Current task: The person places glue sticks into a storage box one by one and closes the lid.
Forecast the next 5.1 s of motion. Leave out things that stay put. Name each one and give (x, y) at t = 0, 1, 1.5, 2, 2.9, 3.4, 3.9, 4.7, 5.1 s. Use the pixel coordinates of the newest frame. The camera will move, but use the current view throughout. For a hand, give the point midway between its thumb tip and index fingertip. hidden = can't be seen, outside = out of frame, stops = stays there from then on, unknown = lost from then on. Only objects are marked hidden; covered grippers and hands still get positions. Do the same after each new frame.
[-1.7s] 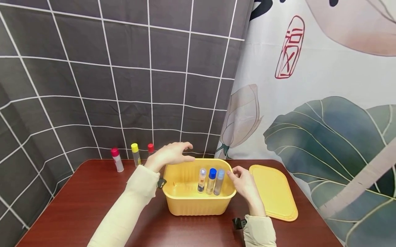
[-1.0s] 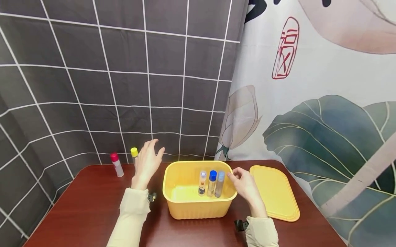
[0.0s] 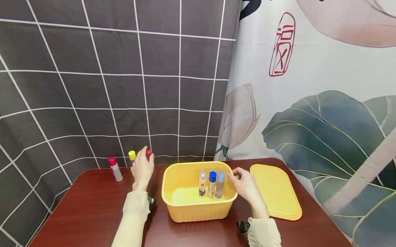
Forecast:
red-capped glue stick: (150, 156) (153, 164) (154, 160) (155, 154) (180, 165) (192, 178) (190, 182) (191, 183) (193, 184)
left hand: (151, 151) (153, 157) (153, 153) (154, 148) (183, 159) (199, 172) (196, 177) stops

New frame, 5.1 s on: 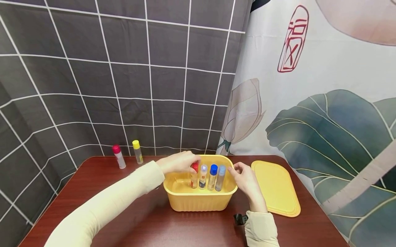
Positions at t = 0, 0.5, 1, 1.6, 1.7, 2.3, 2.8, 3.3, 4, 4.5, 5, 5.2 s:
pink-capped glue stick: (119, 156) (119, 156) (119, 156) (119, 156) (119, 156) (119, 156) (119, 156) (119, 157) (119, 158) (119, 158) (121, 150) (124, 148)
left hand: (199, 172) (200, 171) (198, 168) (170, 155) (163, 152) (131, 149) (121, 151) (118, 150) (118, 151) (118, 150) (120, 144) (123, 141)

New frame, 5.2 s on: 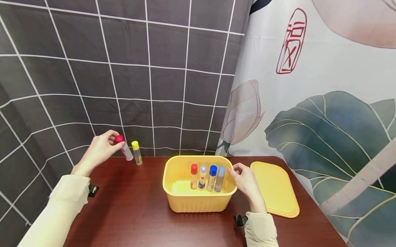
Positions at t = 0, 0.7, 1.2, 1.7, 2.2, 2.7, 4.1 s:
pink-capped glue stick: (124, 148) (154, 145) (175, 155) (182, 168) (184, 175) stops
left hand: (122, 141) (154, 139) (179, 149) (187, 163) (188, 170) (190, 170) (190, 163)

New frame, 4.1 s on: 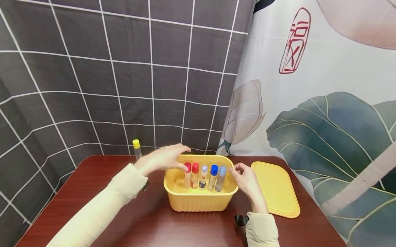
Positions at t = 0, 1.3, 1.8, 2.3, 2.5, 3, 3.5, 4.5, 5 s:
yellow-capped glue stick: (137, 150) (137, 150) (138, 151) (139, 151) (138, 151) (138, 151) (148, 144) (172, 145) (177, 159)
left hand: (191, 162) (140, 138) (139, 141) (138, 145) (138, 145) (138, 145) (147, 138) (173, 141) (179, 155)

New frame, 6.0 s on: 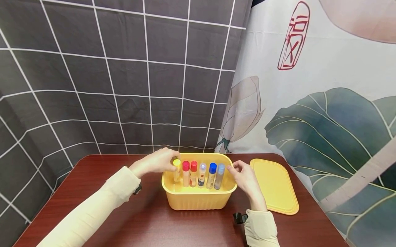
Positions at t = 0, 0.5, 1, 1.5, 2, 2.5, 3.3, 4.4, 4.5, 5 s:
left hand: (180, 167) (181, 171) (181, 169) (186, 162) (180, 158) (170, 159) (169, 166) stops
right hand: (232, 169) (233, 169) (232, 168) (232, 168) (232, 168) (232, 168) (232, 167) (252, 180) (256, 181) (285, 189)

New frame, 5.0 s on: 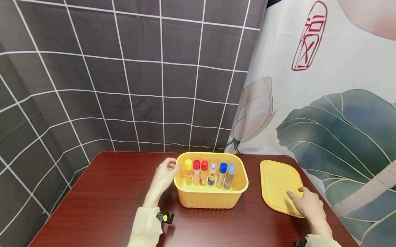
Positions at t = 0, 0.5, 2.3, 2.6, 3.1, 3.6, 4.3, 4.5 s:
yellow plastic box lid: (285, 187) (284, 188) (280, 182) (281, 179) (277, 164) (262, 145) (231, 145) (221, 146)
right hand: (297, 191) (301, 200) (303, 187) (306, 179) (303, 166) (285, 157) (258, 160) (249, 163)

